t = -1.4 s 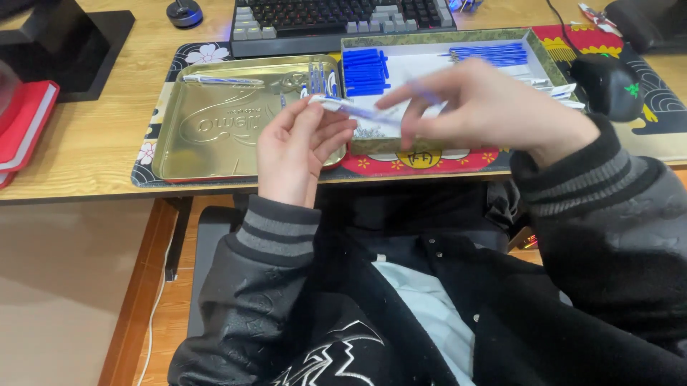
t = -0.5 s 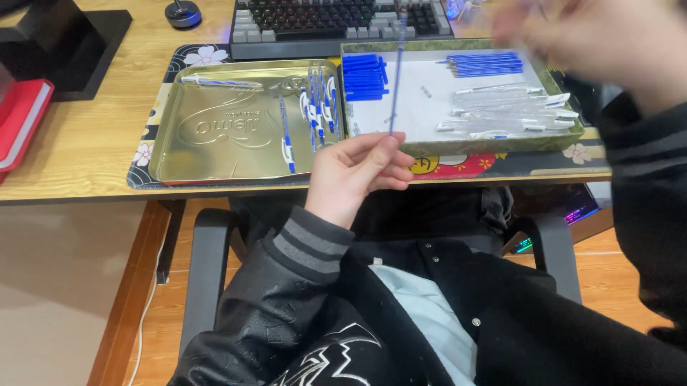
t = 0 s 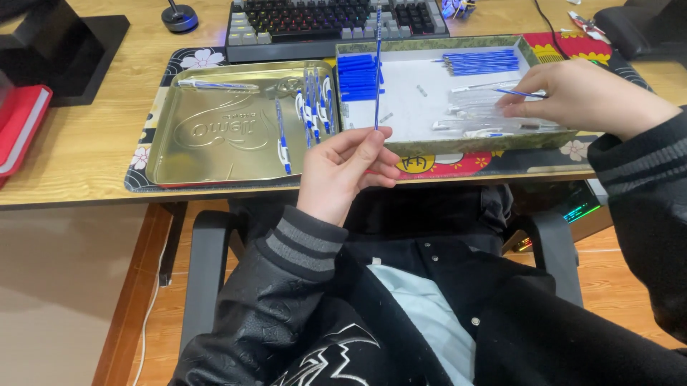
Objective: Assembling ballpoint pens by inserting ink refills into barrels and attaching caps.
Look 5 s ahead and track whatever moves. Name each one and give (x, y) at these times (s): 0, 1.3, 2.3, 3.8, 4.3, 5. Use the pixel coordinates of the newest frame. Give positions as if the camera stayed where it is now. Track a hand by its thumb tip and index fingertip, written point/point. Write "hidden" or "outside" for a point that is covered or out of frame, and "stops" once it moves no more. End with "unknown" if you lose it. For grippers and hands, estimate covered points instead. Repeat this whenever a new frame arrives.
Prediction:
thin blue ink refill: (522, 93) (371, 105) (361, 111) (492, 61) (493, 57) (496, 34)
thin blue ink refill: (378, 70) (482, 164) (426, 112) hidden hidden hidden
left hand: (381, 135)/(392, 132) (443, 219)/(451, 215) (416, 170)/(426, 167) (401, 156)/(417, 157) (343, 128)/(357, 121) (288, 138)/(287, 130)
right hand: (504, 113)/(504, 110) (362, 138)/(357, 123) (348, 136)/(349, 137) (489, 72)/(491, 70) (487, 62)/(498, 74) (475, 44)/(483, 57)

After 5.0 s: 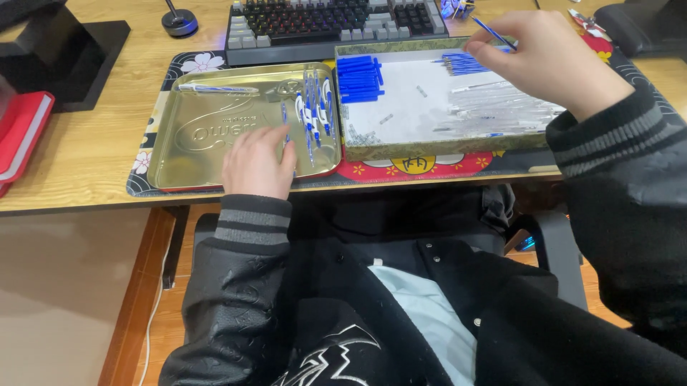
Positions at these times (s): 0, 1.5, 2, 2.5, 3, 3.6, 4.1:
thin blue ink refill: (496, 34) (593, 119) (570, 129) (492, 161) (477, 164) (506, 139) (527, 137)
clear pen barrel with white clip: (287, 131) (312, 131) (357, 158) (379, 171) (414, 163) (427, 184) (433, 203)
blue pen plunger cap: hidden (267, 88) (316, 97) (378, 109) (375, 120) (422, 137) (466, 161)
thin blue ink refill: (286, 122) (320, 141) (365, 170) (378, 186) (421, 175) (427, 197) (422, 215)
left hand: (288, 141)/(287, 133) (294, 109)/(267, 70) (336, 121)/(335, 95) (377, 134)/(399, 117) (402, 146)/(403, 124) (431, 173)/(432, 146) (446, 198)/(453, 179)
right hand: (474, 45)/(483, 58) (582, 99)/(526, 119) (551, 110)/(503, 130) (471, 153)/(438, 146) (453, 158)/(424, 153) (503, 125)/(458, 131) (477, 143)/(458, 153)

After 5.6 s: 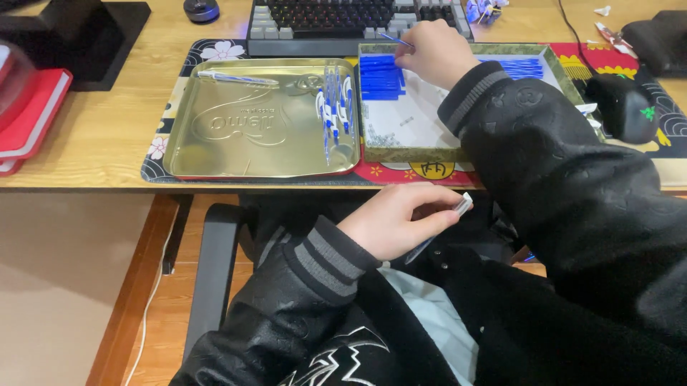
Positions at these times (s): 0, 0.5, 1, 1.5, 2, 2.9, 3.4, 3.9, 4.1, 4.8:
thin blue ink refill: (396, 40) (382, 44) (417, 32) (538, 67) (551, 85) (563, 102) (596, 66) (523, 40) (415, 111) (389, 114)
clear pen barrel with white clip: (438, 231) (437, 228) (424, 199) (434, 108) (465, 64) (526, 117) hidden hidden hidden hidden
thin blue ink refill: (425, 243) (423, 242) (425, 213) (421, 113) (450, 111) (437, 106) (440, 112) (490, 175) (500, 197) (490, 181)
left hand: (455, 216)/(465, 202) (454, 216)/(464, 204) (420, 172)/(427, 144) (372, 128)/(371, 117) (432, 166)/(441, 154) (428, 159)/(437, 149) (431, 166)/(438, 157) (463, 226)/(466, 224) (469, 242)/(475, 236) (460, 230)/(468, 222)
right hand: (393, 60)/(398, 59) (381, 60)/(386, 60) (403, 50)/(407, 58) (473, 113)/(460, 91) (517, 40)/(519, 51) (544, 118)/(540, 116) (553, 79)/(561, 104) (453, 65)/(444, 86) (392, 135)/(387, 127) (376, 146)/(372, 144)

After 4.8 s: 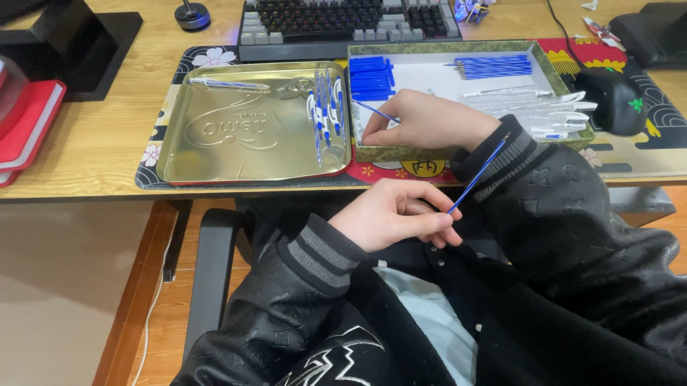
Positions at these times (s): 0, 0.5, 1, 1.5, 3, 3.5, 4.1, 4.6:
thin blue ink refill: (378, 112) (377, 110) (368, 103) (409, 67) (514, 66) (510, 65) (510, 70) (519, 70)
thin blue ink refill: (479, 174) (468, 158) (469, 158) (392, 110) hidden hidden hidden hidden
left hand: (451, 224)/(459, 216) (445, 211)/(454, 204) (442, 209)/(451, 202) (400, 150)/(407, 149) (396, 152)/(411, 146) (360, 135)/(376, 128) (368, 141)/(384, 135) (314, 123)/(329, 114)
right hand: (366, 144)/(363, 142) (365, 130)/(365, 140) (364, 109)/(373, 130) (386, 75)/(367, 107) (507, 79)/(514, 88) (502, 82)/(503, 79) (495, 84)/(501, 87) (500, 85)/(508, 86)

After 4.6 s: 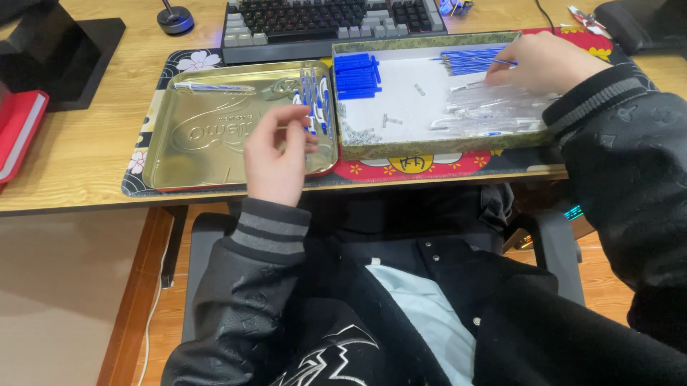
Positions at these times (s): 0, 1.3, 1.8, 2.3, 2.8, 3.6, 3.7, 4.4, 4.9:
thin blue ink refill: (503, 62) (523, 33) (565, 88) (467, 185) (471, 192) (484, 148) (502, 138) (511, 135) (470, 57)
clear pen barrel with white clip: hidden (303, 110) (250, 110) (395, 154) (405, 174) (409, 183) (414, 190) (419, 220) (425, 236)
blue pen plunger cap: hidden (297, 140) (202, 103) (358, 126) (367, 131) (408, 133) (421, 139) (457, 174) (418, 74)
thin blue ink refill: hidden (306, 101) (264, 115) (400, 161) (415, 186) (410, 197) (413, 204) (409, 235) (415, 249)
left hand: (296, 123)/(311, 113) (304, 135)/(302, 114) (243, 105)/(224, 77) (387, 145)/(387, 137) (397, 156)/(394, 140) (420, 173)/(420, 157) (427, 182)/(427, 164) (440, 219)/(442, 201) (441, 227)/(454, 222)
right hand: (485, 78)/(493, 78) (501, 44)/(499, 51) (539, 105)/(512, 102) (428, 179)/(408, 166) (424, 179)/(407, 162) (473, 137)/(446, 159) (487, 127)/(459, 158) (474, 153)/(454, 166) (442, 74)/(434, 74)

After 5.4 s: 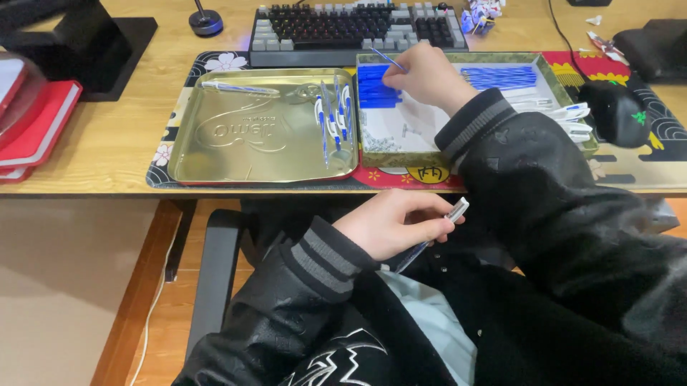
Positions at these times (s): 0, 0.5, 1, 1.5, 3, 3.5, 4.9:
thin blue ink refill: (389, 59) (388, 66) (435, 82) (524, 148) (553, 102) (553, 108) (382, 124)
clear pen barrel with white clip: (433, 236) (431, 233) (415, 200) (449, 155) (524, 126) (522, 132) hidden
thin blue ink refill: (420, 249) (419, 247) (412, 212) (459, 157) (441, 133) (444, 135) (467, 183)
left hand: (448, 226)/(459, 224) (448, 221)/(460, 208) (424, 175)/(428, 170) (395, 150)/(399, 140) (428, 185)/(436, 185) (429, 186)/(435, 188) (445, 229)/(448, 223)
right hand: (383, 78)/(386, 82) (379, 84)/(386, 87) (418, 98)/(426, 133) (480, 170)/(471, 155) (540, 124)/(540, 122) (534, 134)/(538, 131) (376, 142)/(375, 135)

